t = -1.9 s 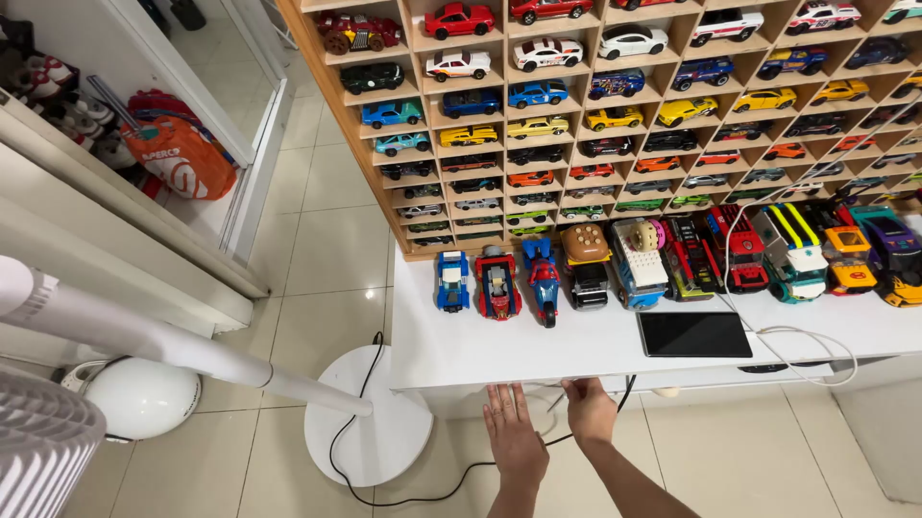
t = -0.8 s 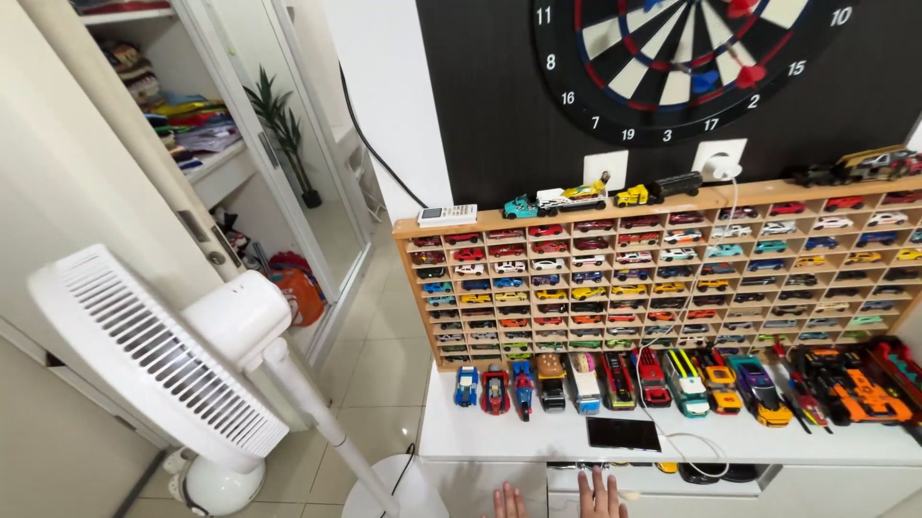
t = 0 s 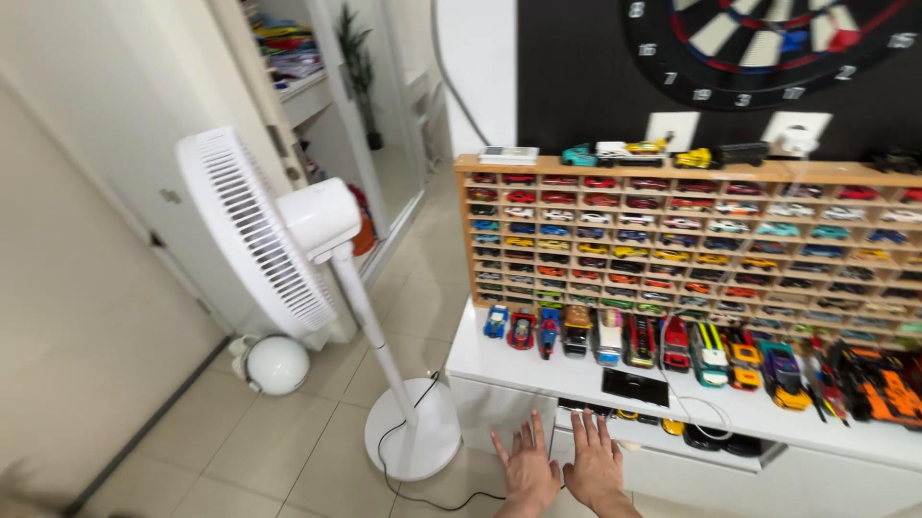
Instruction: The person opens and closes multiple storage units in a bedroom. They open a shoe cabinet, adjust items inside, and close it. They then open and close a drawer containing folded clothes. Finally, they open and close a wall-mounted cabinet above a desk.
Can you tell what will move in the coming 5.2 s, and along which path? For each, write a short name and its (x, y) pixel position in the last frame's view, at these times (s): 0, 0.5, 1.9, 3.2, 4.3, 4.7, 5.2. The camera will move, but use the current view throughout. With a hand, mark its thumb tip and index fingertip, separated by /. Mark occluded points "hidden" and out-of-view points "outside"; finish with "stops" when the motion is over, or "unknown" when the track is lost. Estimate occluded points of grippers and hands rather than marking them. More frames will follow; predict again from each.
left hand: (556, 467)/(529, 415) (484, 466)/(463, 420) (232, 369)/(211, 341) (165, 297)/(161, 273) (160, 244)/(161, 220) (164, 244)/(166, 220) (166, 244)/(168, 220)
right hand: (567, 469)/(577, 414) (487, 467)/(496, 411) (257, 363)/(263, 326) (183, 301)/(193, 273) (180, 251)/(192, 227) stops

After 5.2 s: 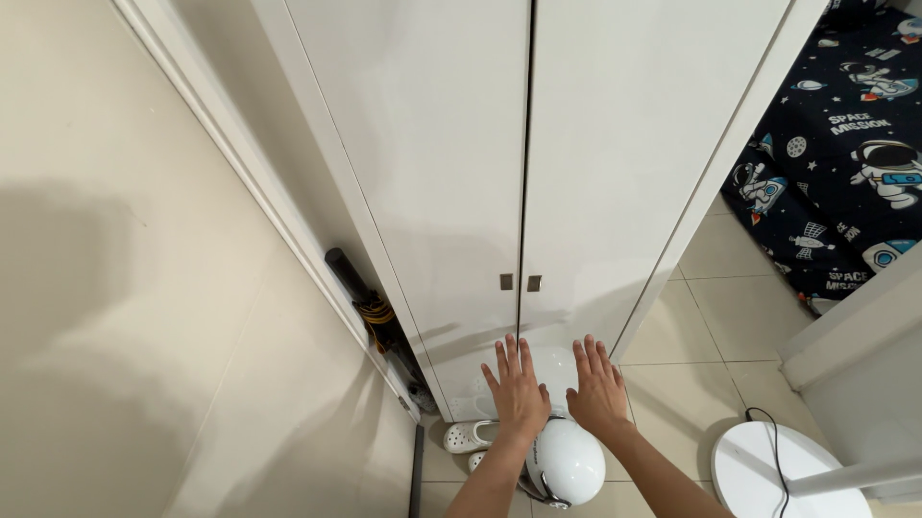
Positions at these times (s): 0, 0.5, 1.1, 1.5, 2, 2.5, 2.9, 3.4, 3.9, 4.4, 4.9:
left hand: (542, 390)/(520, 342) (539, 346)/(517, 311) (517, 293)/(524, 288) (529, 284)/(523, 286) (559, 322)/(547, 325) (639, 372)/(615, 367) (716, 383)/(684, 314) (722, 383)/(690, 314) (723, 385)/(686, 314) (711, 402)/(689, 327) (669, 235)/(666, 200)
right hand: (572, 393)/(579, 342) (549, 334)/(564, 321) (537, 283)/(527, 303) (538, 287)/(530, 294) (561, 326)/(546, 332) (634, 363)/(618, 374) (704, 357)/(679, 370) (712, 358)/(689, 367) (707, 356)/(688, 367) (818, 312)/(824, 322) (671, 182)/(700, 104)

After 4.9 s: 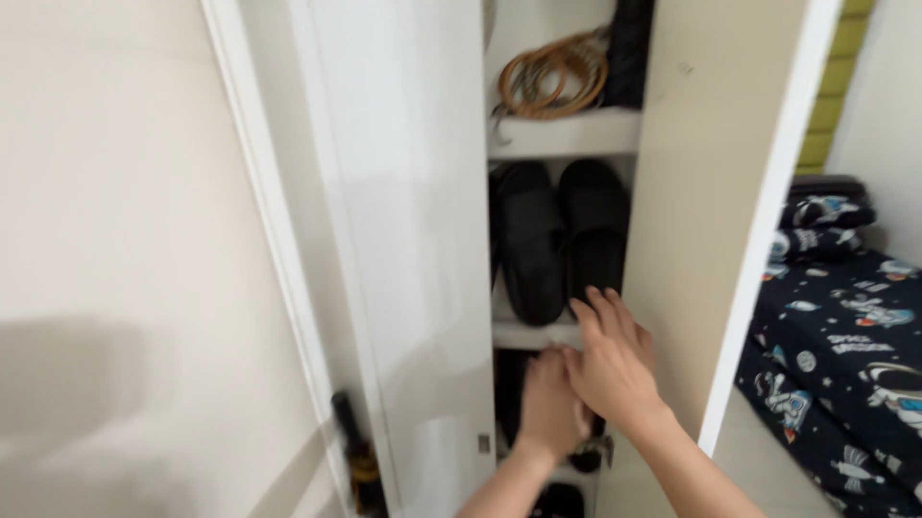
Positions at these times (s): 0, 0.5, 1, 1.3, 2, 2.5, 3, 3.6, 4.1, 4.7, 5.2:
coiled orange bungee cord: (552, 79) (552, 79) (524, 72) (524, 72) (529, 73) (531, 78) (536, 96) hidden hidden hidden hidden
left hand: (588, 395)/(585, 366) (523, 186)/(522, 138) (524, 151)/(533, 102) (524, 152)/(532, 107) (520, 142)/(525, 104) (514, 155)/(520, 99) (530, 241)/(519, 192) (540, 354)/(539, 316) (552, 436)/(546, 395) (498, 389)/(452, 350) (497, 393)/(463, 354)
right hand: (570, 348)/(580, 298) (560, 168)/(559, 109) (563, 170)/(551, 100) (564, 168)/(558, 101) (571, 156)/(556, 89) (564, 165)/(559, 79) (559, 233)/(577, 171) (550, 353)/(566, 305) (555, 429)/(563, 384) (477, 426)/(500, 400) (504, 444)/(513, 414)

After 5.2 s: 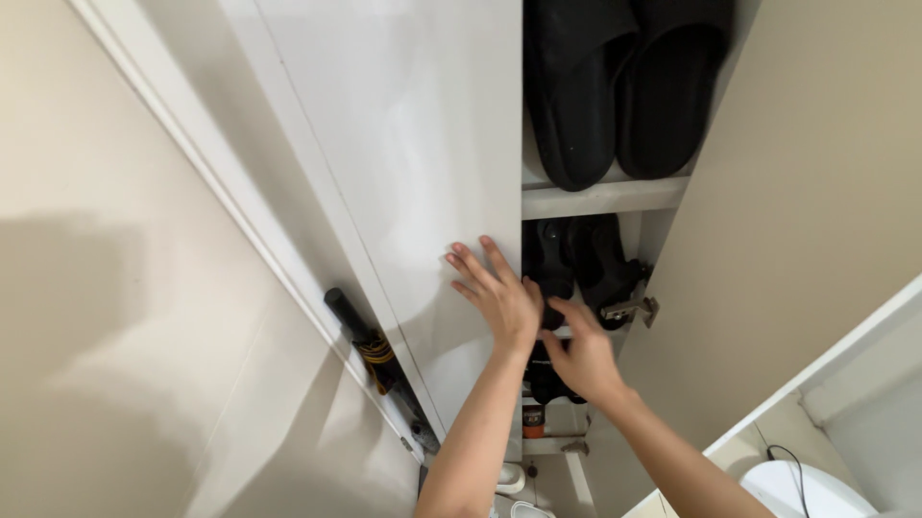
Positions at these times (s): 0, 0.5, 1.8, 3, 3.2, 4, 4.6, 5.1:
left hand: (528, 276)/(484, 238) (835, 352)/(742, 242) (696, 335)/(677, 249) (567, 233)/(526, 195) (581, 236)/(553, 191) (589, 234)/(560, 194) (556, 273)/(516, 253) (535, 274)/(522, 264)
right hand: (547, 334)/(554, 300) (766, 384)/(847, 381) (602, 423)/(628, 396) (514, 339)/(576, 315) (508, 336)/(560, 301) (538, 341)/(562, 301) (544, 338)/(538, 345) (537, 335)/(533, 341)

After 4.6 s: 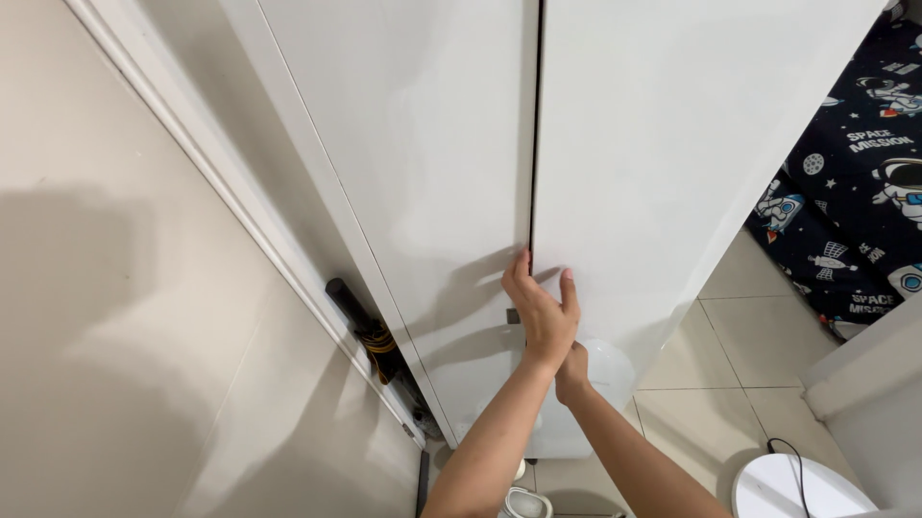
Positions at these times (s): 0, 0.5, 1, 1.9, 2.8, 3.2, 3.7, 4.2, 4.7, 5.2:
black strapped sandal: (642, 298) (642, 298) (642, 298) (642, 298) (611, 286) (611, 285) (610, 283) (610, 261) (621, 255) (618, 260)
left hand: (567, 271)/(525, 249) (544, 271)/(530, 259) (573, 295)/(545, 276) (725, 402)/(717, 337) (606, 322)/(573, 300) (598, 321)/(565, 301) (594, 314)/(576, 293) (582, 296)/(576, 291) (602, 279)/(584, 292) (595, 277)/(585, 275)
right hand: (550, 333)/(544, 340) (543, 330)/(538, 335) (557, 345)/(545, 344) (684, 420)/(665, 415) (706, 415)/(684, 414) (769, 421)/(784, 413) (602, 358)/(626, 343) (586, 323)/(604, 303) (577, 309)/(602, 291) (573, 305)/(591, 286)

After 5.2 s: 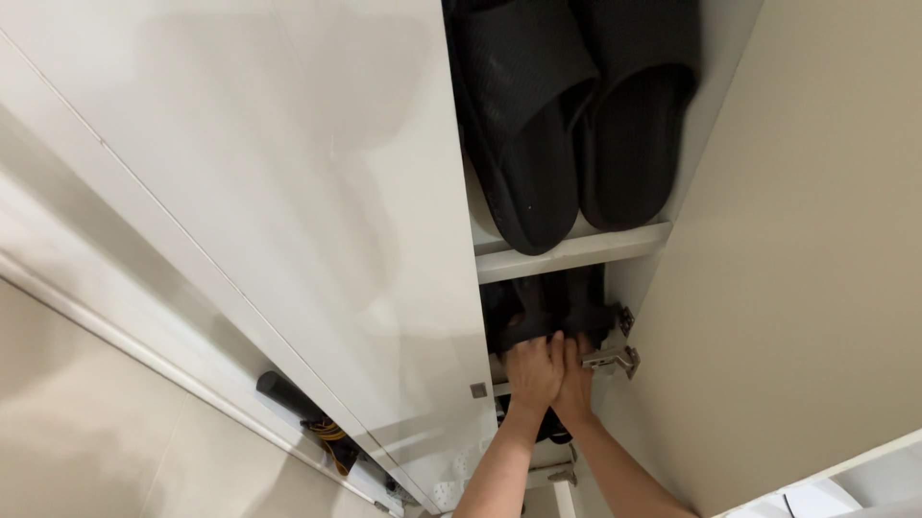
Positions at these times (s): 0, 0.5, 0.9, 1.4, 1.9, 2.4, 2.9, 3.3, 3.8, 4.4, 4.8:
left hand: (560, 333)/(550, 330) (555, 340)/(547, 330) (551, 371)/(540, 343) (580, 463)/(572, 432) outside/(698, 495) outside/(665, 462) (676, 516)/(643, 463) (579, 478)/(560, 463) (519, 412)/(500, 397) (524, 397)/(528, 375) (509, 408)/(529, 377)
right hand: (541, 358)/(557, 336) (532, 362)/(558, 332) (533, 380)/(563, 339) (576, 490)/(582, 438) outside outside/(662, 505) outside/(629, 475) (538, 490)/(586, 446) (502, 445)/(544, 401) (501, 433)/(486, 393) (494, 437)/(485, 390)

